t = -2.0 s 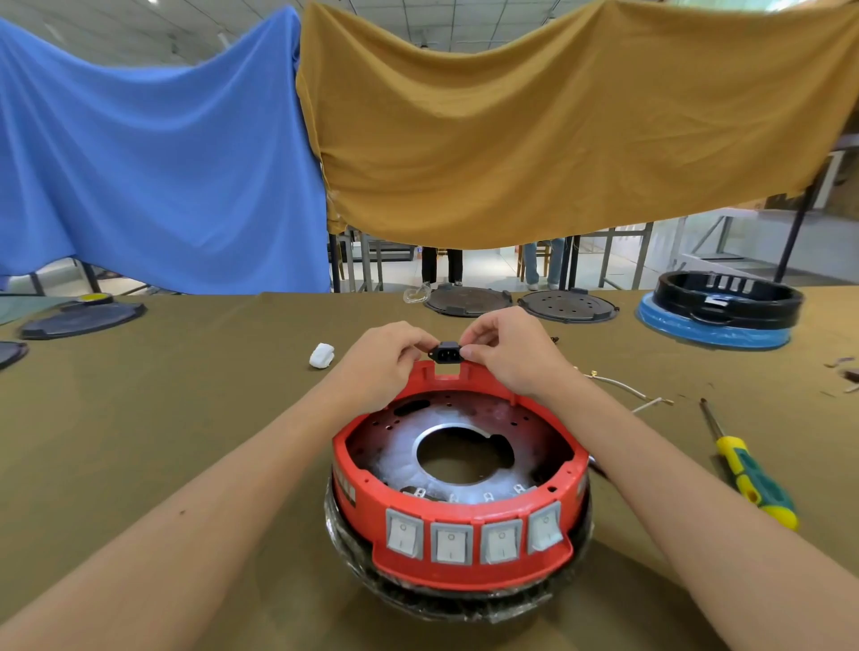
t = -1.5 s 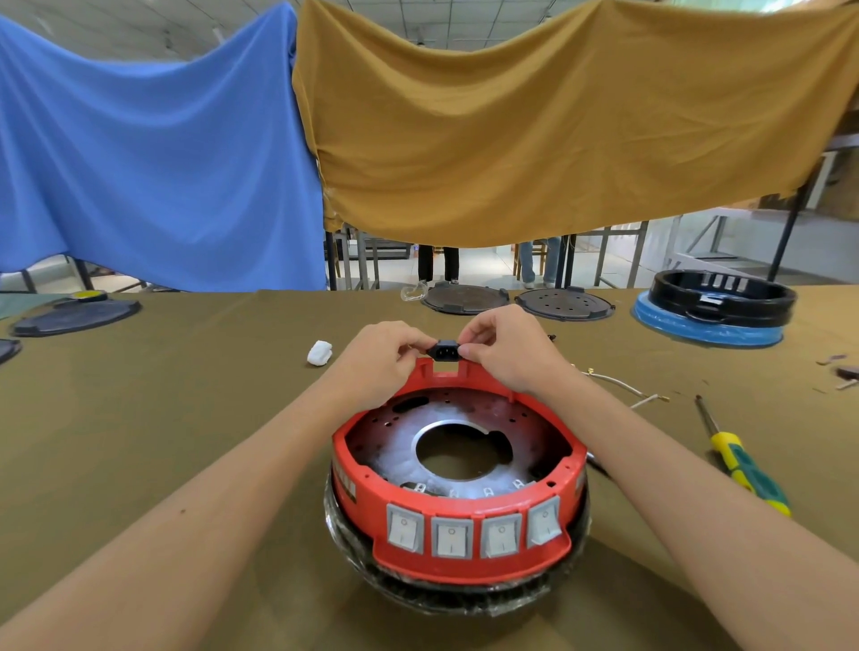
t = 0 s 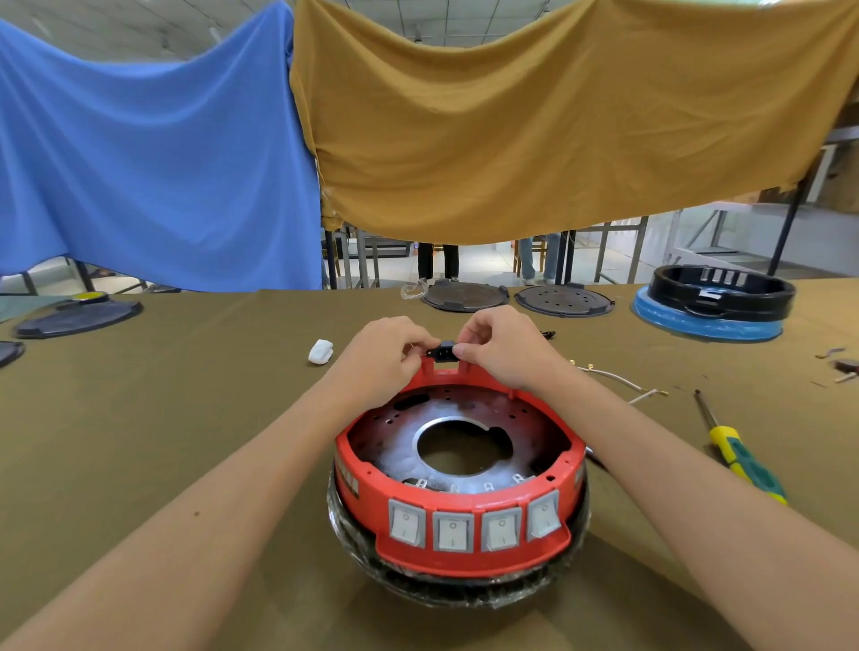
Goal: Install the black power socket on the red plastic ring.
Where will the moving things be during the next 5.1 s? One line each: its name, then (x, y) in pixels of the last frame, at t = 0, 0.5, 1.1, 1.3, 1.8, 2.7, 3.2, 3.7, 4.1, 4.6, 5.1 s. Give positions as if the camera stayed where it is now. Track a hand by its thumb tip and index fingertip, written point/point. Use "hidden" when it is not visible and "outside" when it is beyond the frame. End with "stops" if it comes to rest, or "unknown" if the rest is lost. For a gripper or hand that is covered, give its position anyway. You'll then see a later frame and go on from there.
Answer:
black power socket: (443, 352) (444, 353) (445, 326) (444, 325) (439, 329) (451, 337) (436, 338) (445, 342) stops
left hand: (412, 344)/(436, 339) (418, 352)/(441, 342) (424, 353)/(435, 317) (430, 349)/(437, 302) (433, 338)/(436, 331) (435, 349)/(443, 323) (426, 342)/(434, 329) (408, 348)/(424, 339) (409, 348)/(426, 341) (414, 346)/(427, 342) (414, 341)/(424, 342)
right hand: (453, 344)/(458, 348) (443, 357)/(444, 328) (455, 322)/(438, 325) (452, 311)/(460, 343) (447, 305)/(442, 330) (456, 307)/(451, 348) (438, 322)/(429, 337) (448, 324)/(441, 350) (444, 338)/(433, 342) (443, 341)/(433, 338) (442, 346)/(435, 341)

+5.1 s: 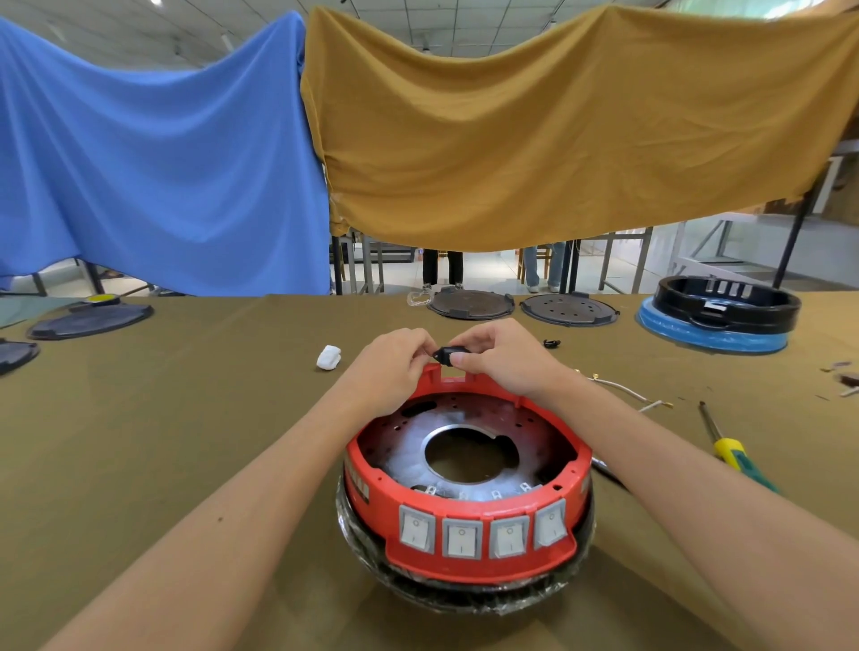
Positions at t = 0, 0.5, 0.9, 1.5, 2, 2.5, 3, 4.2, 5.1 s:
black power socket: (448, 354) (449, 357) (447, 357) (451, 357) (452, 364) (454, 369) (454, 372) (453, 377) (454, 379)
left hand: (422, 349)/(432, 350) (422, 349)/(433, 352) (422, 349)/(433, 351) (423, 349)/(441, 348) (421, 352)/(444, 353) (421, 352)/(444, 359) (428, 360)/(452, 358) (423, 363)/(447, 372) (422, 367)/(443, 375)
right hand: (450, 354)/(442, 349) (451, 361)/(442, 350) (449, 362)/(440, 349) (452, 361)/(443, 350) (450, 371)/(443, 360) (457, 353)/(456, 359) (457, 358)/(458, 365) (460, 363)/(451, 362) (455, 369)/(458, 371)

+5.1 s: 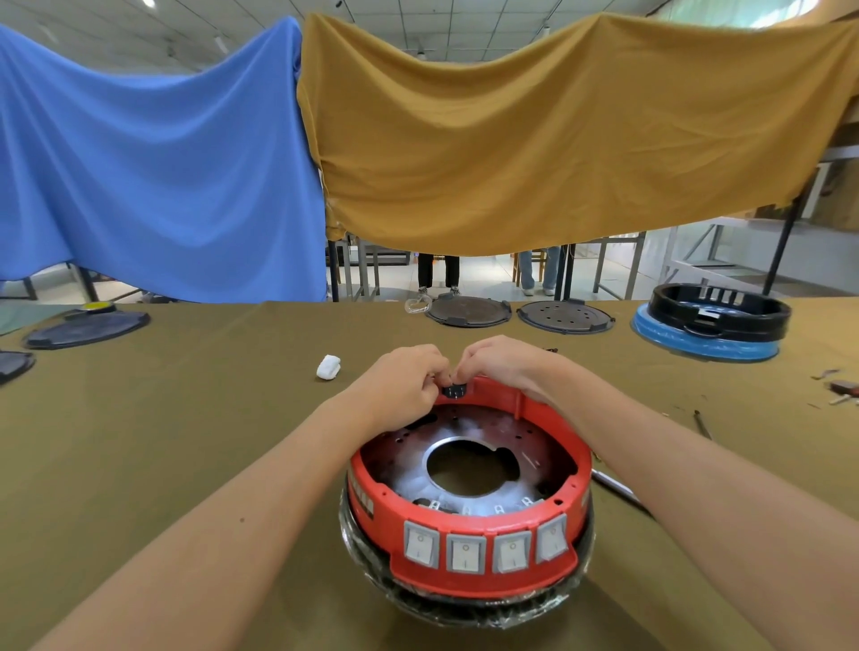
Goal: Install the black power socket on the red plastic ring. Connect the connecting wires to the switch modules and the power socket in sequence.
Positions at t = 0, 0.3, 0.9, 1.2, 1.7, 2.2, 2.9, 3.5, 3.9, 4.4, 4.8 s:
black power socket: (454, 389) (459, 399) (493, 405) (597, 370) (540, 406) (513, 384) stops
red plastic ring on round base: (467, 495) (465, 488) (465, 476) (470, 451) (431, 463) (450, 455) stops
white connecting wire with brass terminals: (624, 403) (624, 403) (624, 403) (624, 403) (624, 403) (624, 403) (555, 406) (553, 395) (564, 418) (601, 292) (659, 240)
left hand: (423, 378)/(444, 386) (414, 405)/(450, 380) (348, 418)/(370, 397) (367, 391)/(334, 376) (335, 413)/(341, 407) (360, 419)/(368, 405) (361, 422)/(371, 408) (361, 420)/(371, 409) (365, 418)/(372, 409) (364, 416)/(365, 401) (372, 407)/(382, 385)
right hand: (456, 380)/(459, 382) (454, 378)/(453, 382) (544, 431)/(535, 404) (561, 413)/(562, 405) (535, 409)/(528, 419) (591, 396)/(579, 369) (573, 402)/(552, 402) (571, 411)/(532, 391) (568, 401)/(536, 382) (589, 301)/(588, 301) (584, 274)/(587, 266)

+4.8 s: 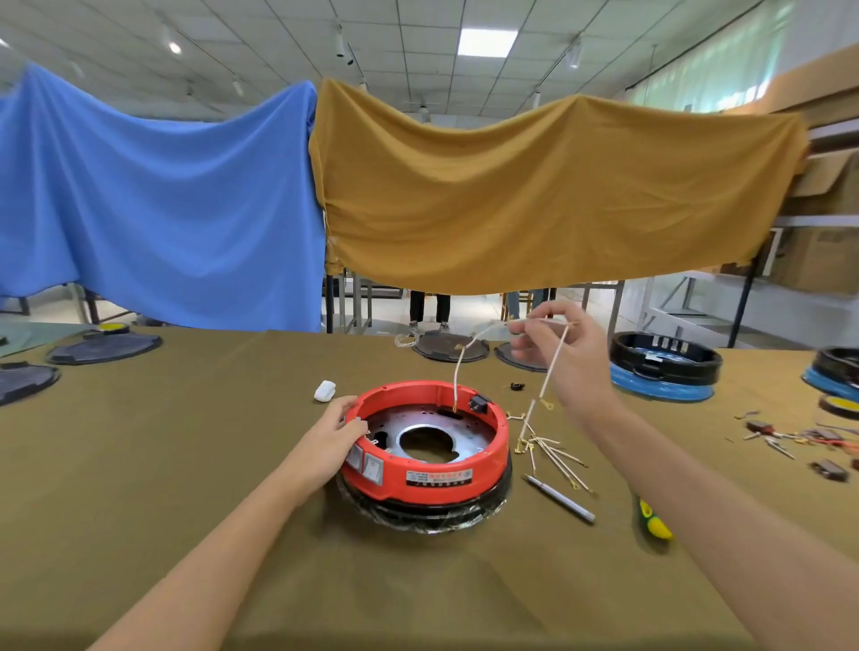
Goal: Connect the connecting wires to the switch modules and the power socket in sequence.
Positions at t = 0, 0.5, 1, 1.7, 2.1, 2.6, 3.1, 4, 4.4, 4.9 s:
black power socket: (479, 403) (479, 403) (479, 403) (479, 403) (479, 403) (479, 403) (522, 465) (477, 530) (464, 545) (464, 542)
red plastic ring on round base: (424, 455) (424, 455) (424, 455) (424, 455) (424, 455) (431, 453) (437, 483) (432, 507) (429, 514) (431, 514)
white connecting wire with brass terminals: (526, 319) (472, 366) (453, 333) (430, 335) (444, 346) (459, 358) (471, 314) (447, 364) (453, 377) (440, 380)
left hand: (363, 423)/(371, 405) (433, 386)/(436, 381) (422, 350)/(421, 345) (404, 373)/(408, 366) (431, 383)/(431, 373) (377, 437)/(362, 417) (383, 423)/(396, 390) (400, 410)/(399, 419) (401, 409)/(407, 417) (407, 386)/(406, 387)
right hand: (527, 326)/(528, 320) (481, 374)/(473, 364) (491, 339)/(479, 332) (434, 404)/(437, 401) (461, 365)/(455, 336) (494, 358)/(488, 372) (506, 347)/(495, 356) (490, 383)/(479, 398) (497, 396)/(484, 412) (480, 391)/(470, 410)

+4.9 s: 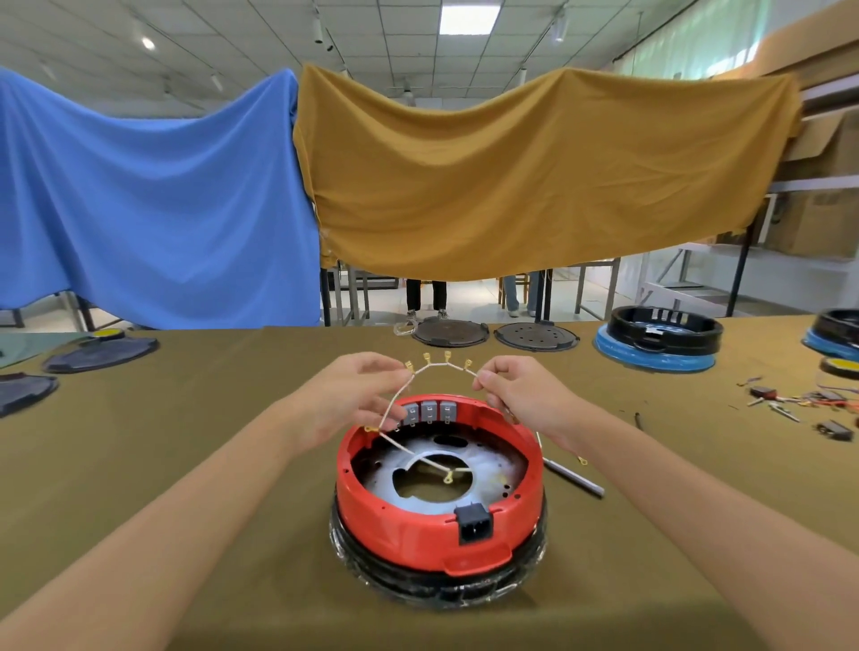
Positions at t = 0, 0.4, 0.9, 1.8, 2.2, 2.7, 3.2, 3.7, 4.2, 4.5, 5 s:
white connecting wire with brass terminals: (442, 364) (436, 402) (436, 432) (442, 431) stops
left hand: (408, 372)/(408, 373) (414, 402)/(405, 410) (409, 443)/(407, 444) (429, 429)/(431, 428) (437, 428)/(437, 428) stops
right hand: (483, 372)/(474, 392) (451, 401)/(452, 393) (457, 423)/(454, 421) (444, 429)/(448, 429) (446, 428)/(444, 423) (445, 428)/(442, 423) (450, 427)/(447, 433) (453, 427)/(446, 431) (451, 427)/(449, 427) (446, 424)/(454, 389) (444, 428)/(448, 402)

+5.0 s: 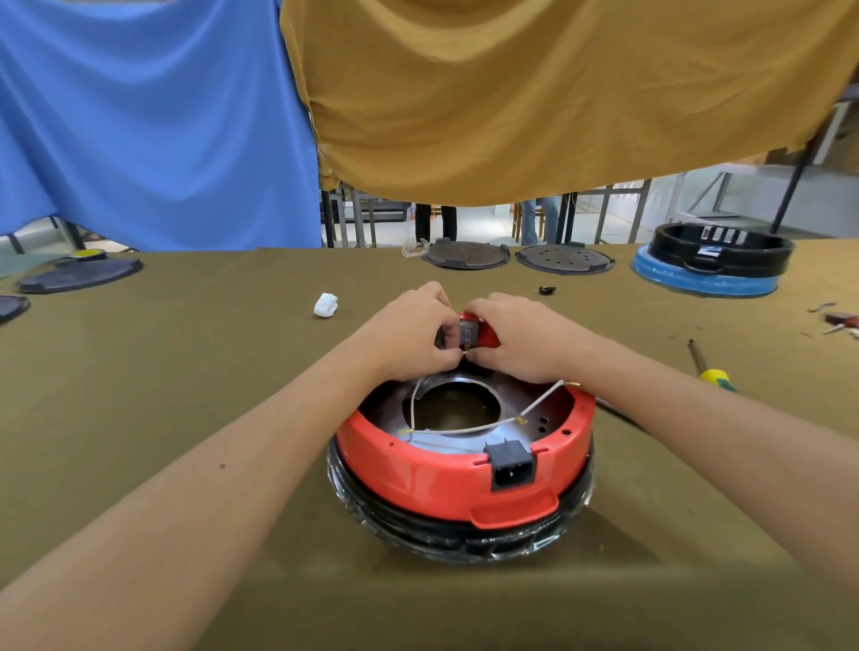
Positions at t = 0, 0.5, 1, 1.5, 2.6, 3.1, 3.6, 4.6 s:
white connecting wire with brass terminals: (463, 353) (463, 352) (463, 352) (445, 353) stops
left hand: (462, 352)/(451, 353) (459, 347)/(451, 350) (458, 351)/(451, 353) (431, 310)/(451, 300) (438, 355)/(435, 350) (436, 356)/(445, 359) stops
right hand: (464, 353)/(469, 323) (464, 348)/(475, 327) (463, 348)/(470, 324) (461, 356)/(461, 309) (450, 354)/(458, 357) (450, 357)/(453, 352) (453, 352)/(447, 348) (450, 358)/(456, 357)

